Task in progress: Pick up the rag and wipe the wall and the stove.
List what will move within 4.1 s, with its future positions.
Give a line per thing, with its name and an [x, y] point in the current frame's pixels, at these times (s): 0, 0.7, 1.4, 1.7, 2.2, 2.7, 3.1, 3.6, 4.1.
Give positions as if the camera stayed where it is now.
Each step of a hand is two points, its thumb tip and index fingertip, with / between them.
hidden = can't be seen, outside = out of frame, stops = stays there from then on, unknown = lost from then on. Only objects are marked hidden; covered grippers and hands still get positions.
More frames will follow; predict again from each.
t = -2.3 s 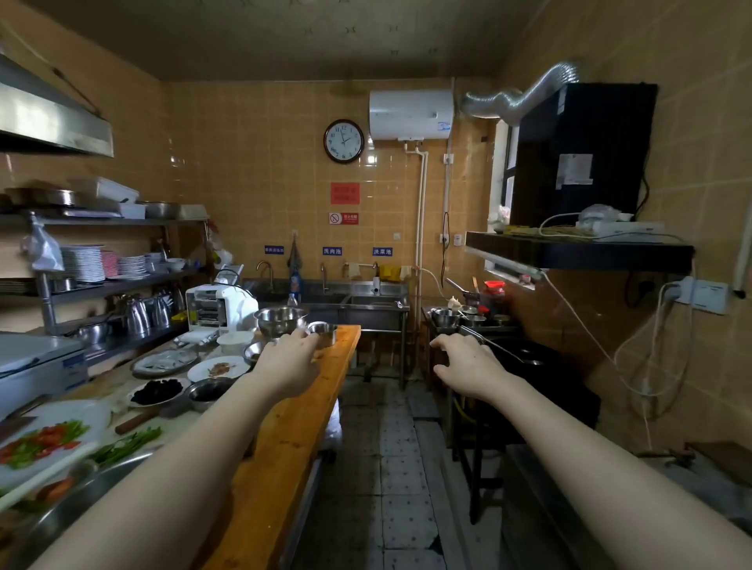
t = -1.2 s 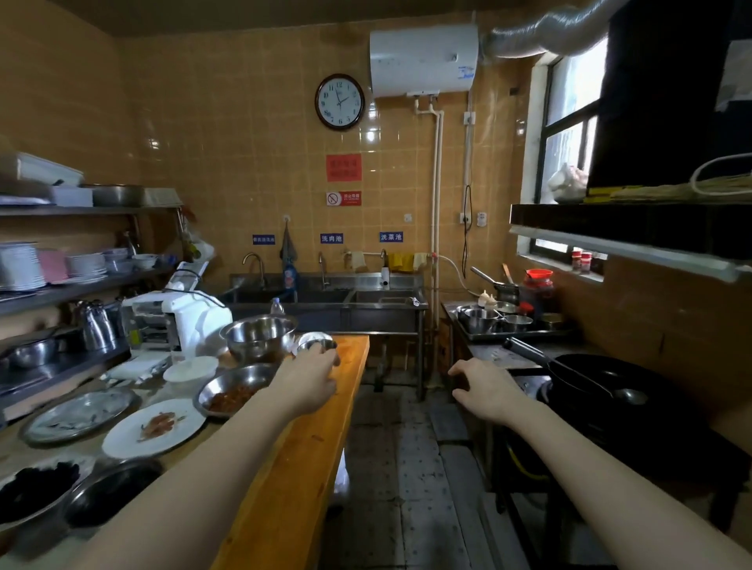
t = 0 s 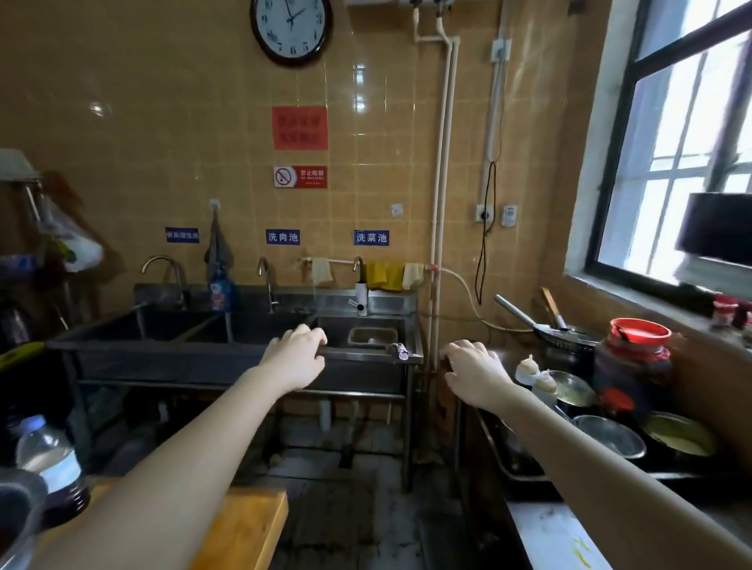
gray rag: [398, 351] [398, 351] [398, 351] [392, 348] [393, 360] [430, 347] [489, 343] [561, 376] [653, 428]
left hand: [320, 352]/[325, 340] [339, 305]/[341, 297] [353, 319]/[355, 317] [355, 324]/[358, 321] [367, 321]/[371, 320] [400, 316]/[406, 317] [445, 315]/[454, 315] [500, 326]/[511, 326] [563, 351]/[577, 351]
right hand: [450, 373]/[442, 350] [423, 322]/[422, 314] [403, 328]/[401, 324] [396, 337]/[394, 333] [390, 349]/[392, 342] [423, 337]/[425, 331] [470, 334]/[480, 328] [531, 363]/[546, 358] [609, 408]/[631, 404]

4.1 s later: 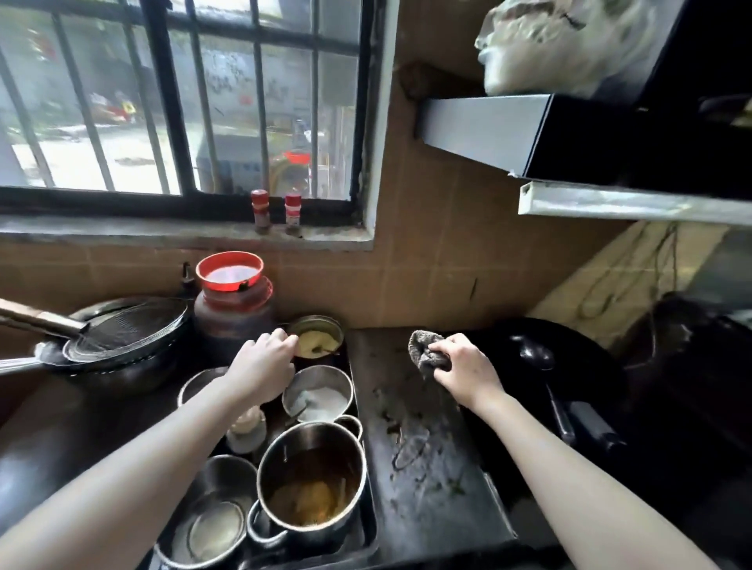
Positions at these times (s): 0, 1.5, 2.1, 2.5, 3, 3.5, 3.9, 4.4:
gray rag: [427, 351] [530, 278] [502, 277] [478, 251] [474, 207] [474, 244] [445, 259] [443, 231]
left hand: [289, 361]/[294, 346] [445, 298]/[442, 289] [441, 296]/[435, 288] [446, 305]/[439, 297] [450, 317]/[439, 311] [451, 332]/[441, 322] [444, 336]/[434, 328] [435, 342]/[425, 335]
right hand: [435, 371]/[429, 350] [538, 284]/[532, 271] [511, 284]/[501, 273] [496, 256]/[480, 251] [488, 214]/[475, 207] [499, 245]/[485, 245] [459, 262]/[449, 260] [462, 233]/[449, 231]

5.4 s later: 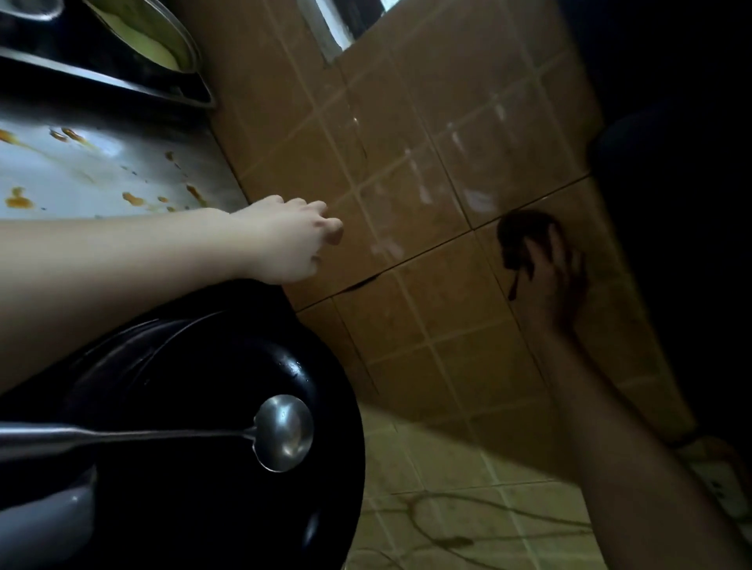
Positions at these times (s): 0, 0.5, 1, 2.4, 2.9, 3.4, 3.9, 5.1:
gray rag: [524, 239] [444, 372] [581, 305] [466, 437] [497, 296] [430, 292] [393, 316] hidden
left hand: [324, 256]/[340, 234] [346, 298]/[363, 273] [394, 323]/[415, 286] [360, 348]/[375, 317] [336, 321]/[349, 291] [285, 297]/[304, 266] [217, 240]/[233, 210] [334, 307]/[347, 277]
right hand: [524, 269]/[524, 240] [459, 391]/[440, 373] [575, 332]/[585, 301] [484, 483]/[473, 468] [505, 328]/[496, 296] [445, 311]/[431, 287] [410, 324]/[390, 310] unknown

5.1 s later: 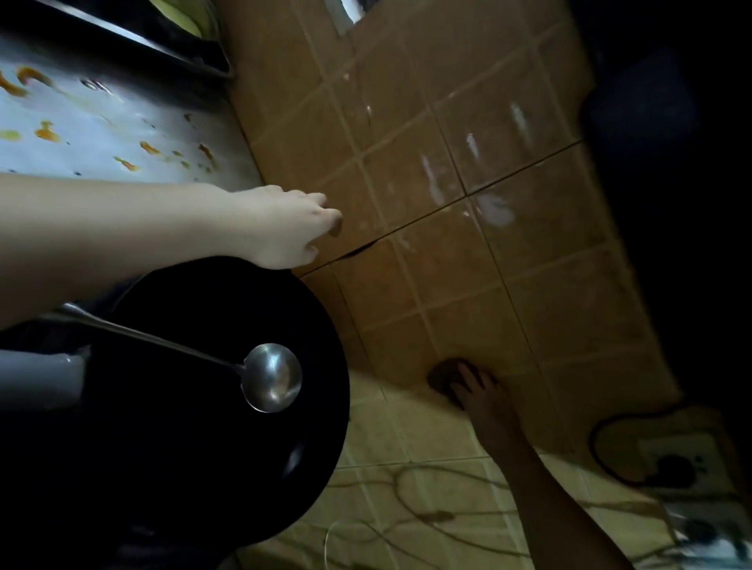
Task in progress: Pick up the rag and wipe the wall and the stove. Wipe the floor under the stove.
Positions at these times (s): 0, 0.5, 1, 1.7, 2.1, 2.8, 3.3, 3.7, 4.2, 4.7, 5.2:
gray rag: hidden hidden [465, 258] [395, 274] [349, 197] [294, 196] [353, 405] outside outside outside outside
left hand: [322, 242]/[338, 218] [338, 259]/[358, 238] [262, 187]/[286, 165] [224, 138]/[248, 115] [110, 53]/[135, 35] outside [181, 249]/[239, 246] [249, 555]/[296, 525] outside outside outside

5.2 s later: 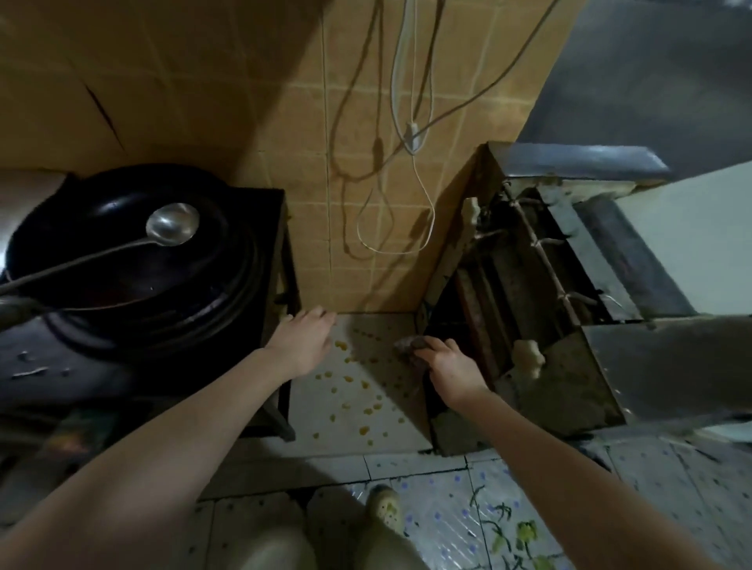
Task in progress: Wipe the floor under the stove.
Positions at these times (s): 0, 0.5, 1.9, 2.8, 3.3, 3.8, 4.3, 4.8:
gray rag: [411, 350] [392, 362] [395, 342] [385, 330] [352, 330] [364, 337] [386, 342] [323, 363]
left hand: [329, 334]/[336, 317] [343, 352]/[348, 343] [341, 359]/[341, 350] [326, 359]/[326, 351] [318, 363]/[316, 354] [318, 362]/[316, 354] [332, 378]/[334, 370] [314, 394]/[313, 384]
right hand: [441, 366]/[416, 346] [407, 369]/[394, 353] [398, 346]/[399, 339] [387, 334]/[386, 329] [354, 335]/[353, 331] [368, 342]/[365, 336] [386, 348]/[386, 344] [332, 371]/[324, 365]

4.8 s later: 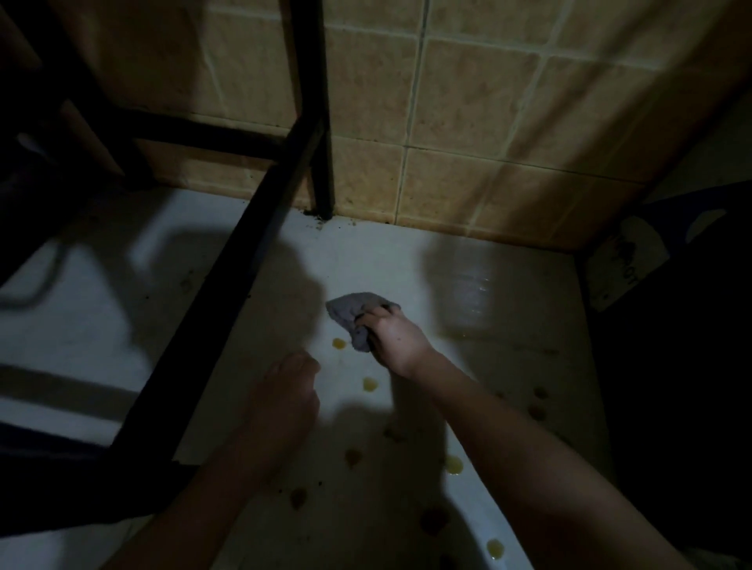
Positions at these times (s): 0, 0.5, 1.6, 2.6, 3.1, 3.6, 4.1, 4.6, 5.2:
gray rag: [357, 315] [532, 343] [364, 311] [410, 354] [463, 390] [550, 447] [416, 448] [531, 503] [431, 516]
left hand: [315, 382]/[320, 357] [331, 411]/[338, 389] [304, 446]/[315, 408] [304, 432]/[315, 408] [331, 436]/[342, 413] [341, 449]/[353, 427] [315, 480]/[328, 457] [297, 545]/[314, 525] [281, 552]/[303, 512]
right hand: [373, 337]/[358, 320] [541, 357]/[534, 340] [367, 334]/[355, 315] [418, 377]/[405, 363] [473, 408]/[456, 390] [546, 467]/[537, 453] [419, 481]/[405, 447] [555, 544]/[526, 505] [427, 560]/[419, 518]

